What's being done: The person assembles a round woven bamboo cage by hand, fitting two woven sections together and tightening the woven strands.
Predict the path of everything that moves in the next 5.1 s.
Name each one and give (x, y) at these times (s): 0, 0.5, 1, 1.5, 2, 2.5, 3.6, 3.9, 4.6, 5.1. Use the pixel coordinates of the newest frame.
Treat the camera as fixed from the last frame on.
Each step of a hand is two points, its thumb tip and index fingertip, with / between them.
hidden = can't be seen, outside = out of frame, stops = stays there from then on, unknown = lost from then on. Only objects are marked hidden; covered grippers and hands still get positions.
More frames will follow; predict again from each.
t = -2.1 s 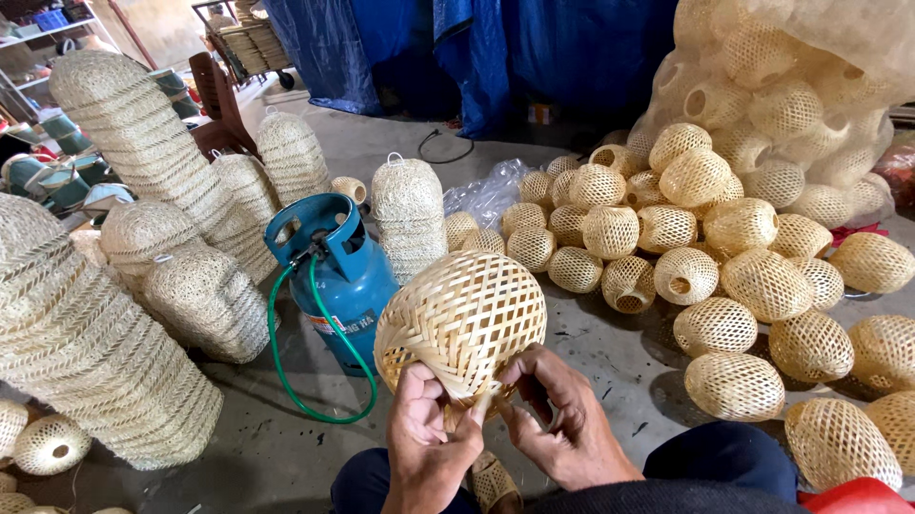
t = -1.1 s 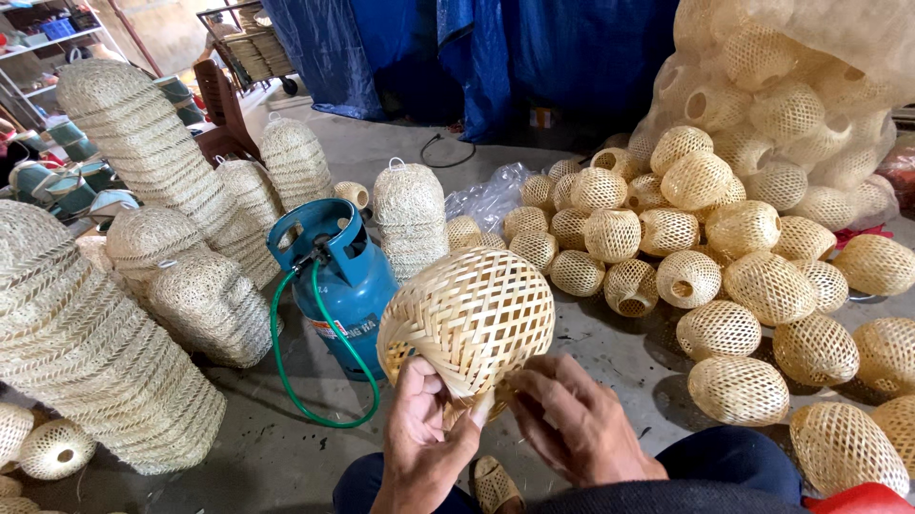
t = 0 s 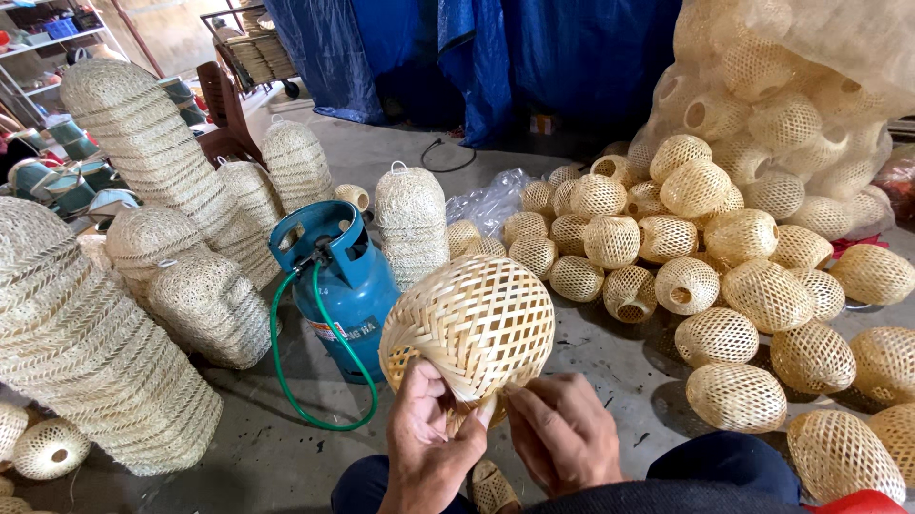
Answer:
right hand: (507, 406)/(512, 387) (508, 419)/(512, 393) (514, 425)/(512, 405) (515, 423)/(523, 390) (515, 428)/(522, 394) (512, 431)/(520, 400) (518, 420)/(519, 380) (514, 411)/(522, 379) (525, 425)/(516, 393) (520, 426)/(517, 396)

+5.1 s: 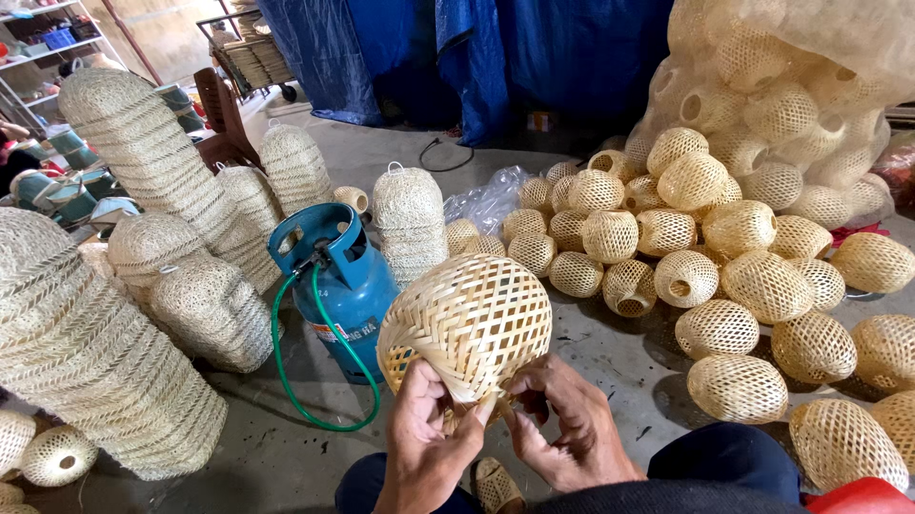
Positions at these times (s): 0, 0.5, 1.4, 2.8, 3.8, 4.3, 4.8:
round woven bamboo cage: (465, 328) (467, 331) (468, 333) (451, 333) (441, 329) (466, 334) (451, 322)
right hand: (517, 421)/(513, 391) (518, 424)/(516, 395) (513, 424)/(517, 396) (505, 413)/(509, 380) (518, 407)/(511, 395) (517, 422)/(531, 383) (514, 436)/(503, 398)

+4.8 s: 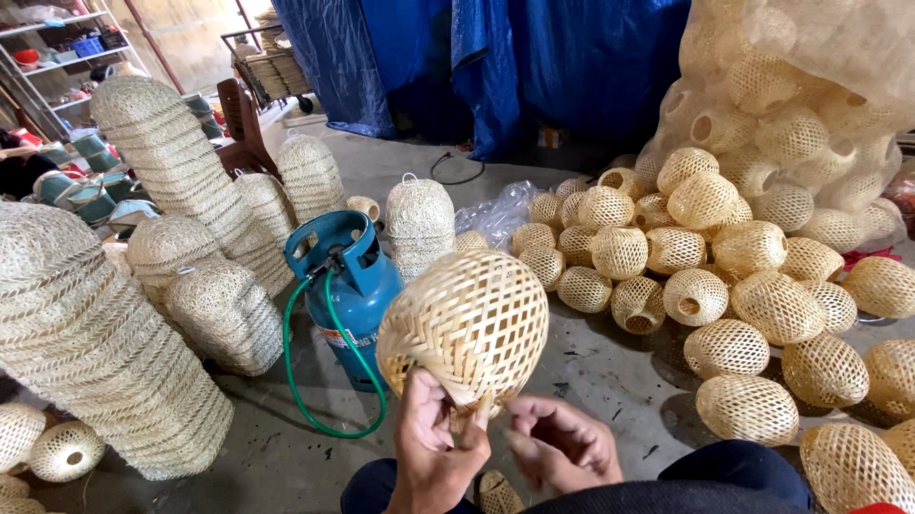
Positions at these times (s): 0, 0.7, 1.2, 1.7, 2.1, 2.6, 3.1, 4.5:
round woven bamboo cage: (463, 328) (426, 314) (425, 315) (458, 320) (486, 325) (487, 328) (484, 330) (490, 345)
left hand: (482, 421)/(461, 375) (489, 417)/(454, 389) (486, 422)/(452, 391) (481, 404)/(453, 384) (490, 403)/(466, 372) (491, 417)/(473, 377) (488, 417)/(472, 371) (482, 407)/(475, 357)
right hand: (522, 443)/(512, 406) (544, 485)/(500, 428) (549, 490)/(510, 447) (541, 440)/(539, 403) (515, 427)/(520, 381) (521, 431)/(526, 385) (529, 441)/(527, 378) (536, 422)/(529, 375)

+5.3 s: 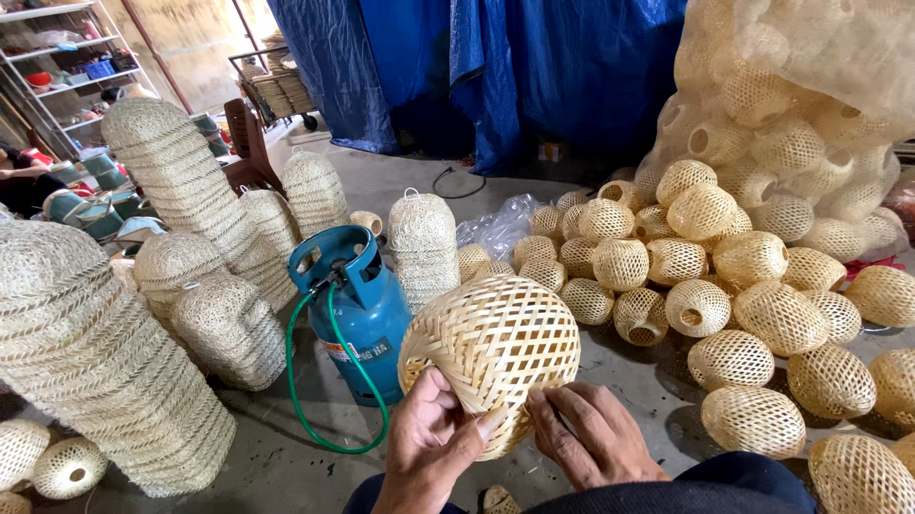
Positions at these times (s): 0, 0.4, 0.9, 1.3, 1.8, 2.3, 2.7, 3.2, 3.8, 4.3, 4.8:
round woven bamboo cage: (489, 357) (491, 360) (477, 352) (459, 346) (474, 349) (468, 338) (460, 336) (452, 334) (472, 339) (463, 333) (455, 331)
right hand: (532, 427)/(531, 391) (531, 422)/(533, 392) (532, 417)/(536, 388) (551, 438)/(533, 386) (527, 421)/(528, 389) (524, 416)/(527, 387) (519, 419)/(522, 385) (522, 415)/(522, 391) (534, 424)/(531, 397) (525, 431)/(517, 391) (520, 437)/(509, 394)

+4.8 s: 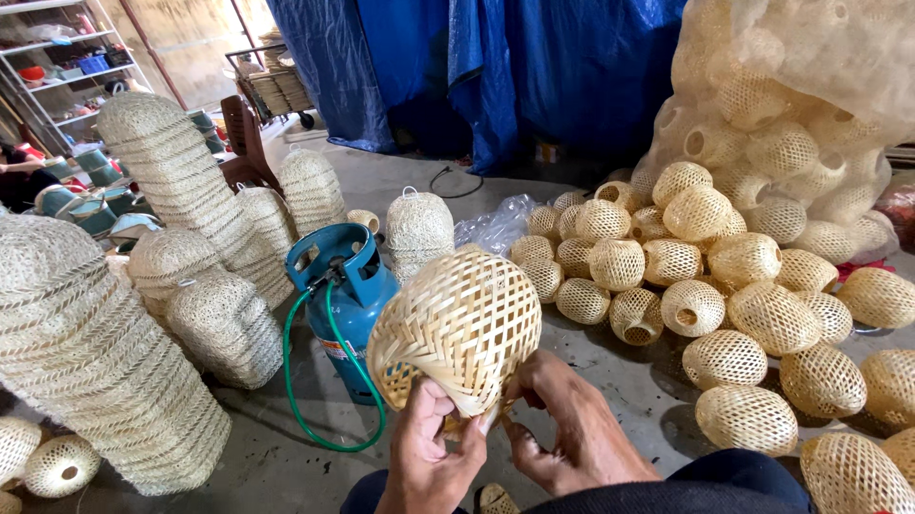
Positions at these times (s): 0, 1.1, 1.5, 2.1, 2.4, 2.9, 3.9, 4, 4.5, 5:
round woven bamboo cage: (455, 333) (470, 334) (471, 336) (475, 344) (475, 347) (491, 338) (490, 336) (493, 339) (505, 345) (522, 335)
left hand: (483, 424)/(470, 390) (491, 415)/(482, 379) (493, 417)/(482, 378) (482, 409)/(480, 370) (482, 406)/(480, 367) (476, 375)/(469, 349) (455, 362)/(454, 335) (449, 362)/(451, 332) (459, 373)/(459, 342) (461, 380)/(465, 346)
right hand: (520, 440)/(508, 396) (517, 432)/(519, 397) (517, 434)/(521, 398) (521, 436)/(520, 399) (519, 435)/(519, 398) (511, 427)/(523, 382) (540, 401)/(565, 357) (563, 379)/(589, 336) (557, 376)/(581, 310) (542, 393)/(603, 314)

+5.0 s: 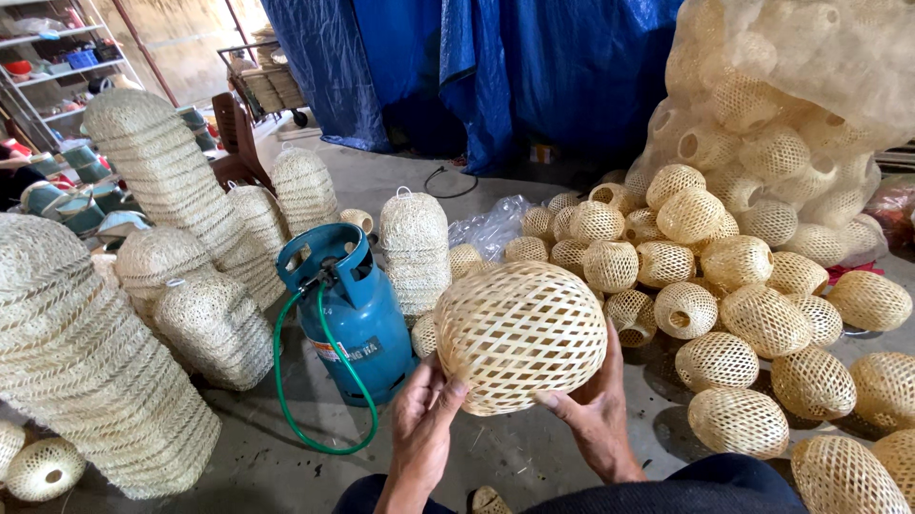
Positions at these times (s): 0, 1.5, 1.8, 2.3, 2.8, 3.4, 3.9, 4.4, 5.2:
round woven bamboo cage: (520, 337) (519, 371) (526, 378) (548, 370) (551, 380) (504, 336) (511, 338) (528, 351) (509, 358)
left hand: (458, 382)/(462, 347) (496, 445)/(419, 351) (486, 443)/(432, 349) (494, 407)/(476, 354) (516, 420)/(526, 396) (501, 395)/(501, 375) (495, 409)/(492, 383) (484, 402)/(486, 369) (490, 404)/(491, 375)
right hand: (540, 395)/(601, 316) (612, 412)/(584, 349) (613, 414)/(605, 331) (621, 403)/(621, 333) (630, 400)/(611, 319) (546, 450)/(554, 408) (505, 472)/(529, 404) (549, 441)/(559, 404) (562, 411)/(565, 380)

